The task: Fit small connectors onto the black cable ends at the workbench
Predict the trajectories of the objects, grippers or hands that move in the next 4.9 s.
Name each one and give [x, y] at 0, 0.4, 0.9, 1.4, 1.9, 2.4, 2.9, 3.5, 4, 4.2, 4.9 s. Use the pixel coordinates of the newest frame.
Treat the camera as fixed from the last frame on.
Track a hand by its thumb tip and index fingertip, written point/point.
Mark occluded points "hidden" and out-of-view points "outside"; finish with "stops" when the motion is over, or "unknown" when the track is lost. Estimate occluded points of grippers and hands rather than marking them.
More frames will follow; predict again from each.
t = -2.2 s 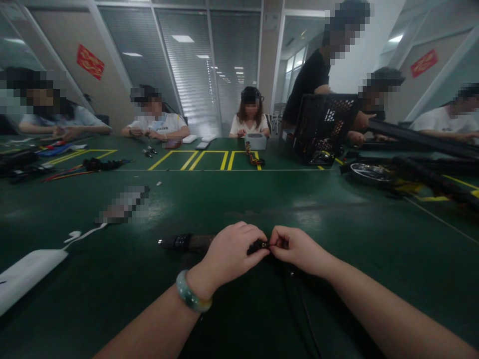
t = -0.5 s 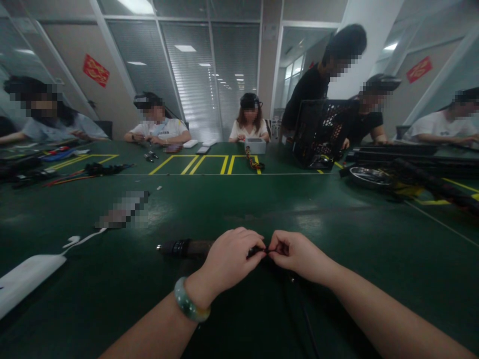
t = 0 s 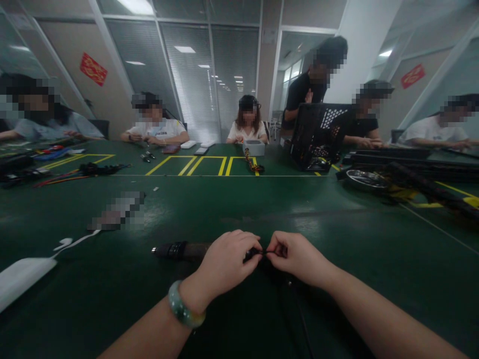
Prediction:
right hand: [272, 258]/[271, 256] [272, 259]/[271, 257] [268, 261]/[269, 259] [269, 262]/[270, 265] [268, 256]/[268, 260] [266, 257]/[267, 263] [264, 253]/[268, 262] [267, 253]/[271, 261] [266, 258]/[269, 264] [266, 259]/[269, 265] [268, 255]/[270, 261]

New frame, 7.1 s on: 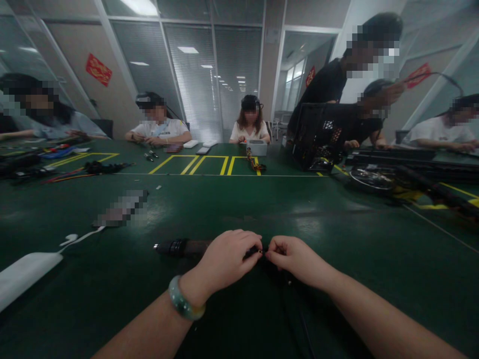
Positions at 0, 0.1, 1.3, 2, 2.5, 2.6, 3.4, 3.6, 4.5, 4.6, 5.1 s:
left hand: [258, 256]/[261, 251] [258, 256]/[262, 252] [256, 257]/[261, 254] [259, 256]/[261, 251] [259, 255]/[261, 251] [259, 255]/[261, 251] [258, 255]/[262, 253] [258, 257]/[264, 251] [133, 209]/[120, 200] [133, 209]/[122, 195] [162, 202]/[156, 183]

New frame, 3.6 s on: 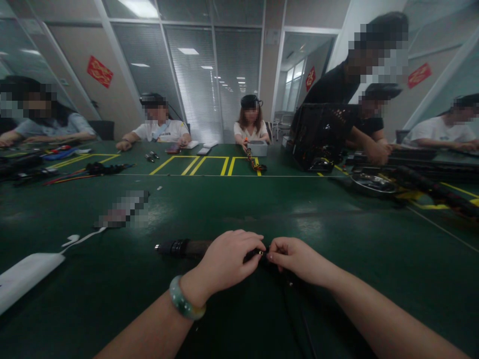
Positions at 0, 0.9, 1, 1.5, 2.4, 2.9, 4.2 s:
left hand: [260, 257]/[265, 251] [135, 209]/[122, 200] [135, 209]/[124, 195] [164, 202]/[157, 184] [260, 254]/[261, 252] stops

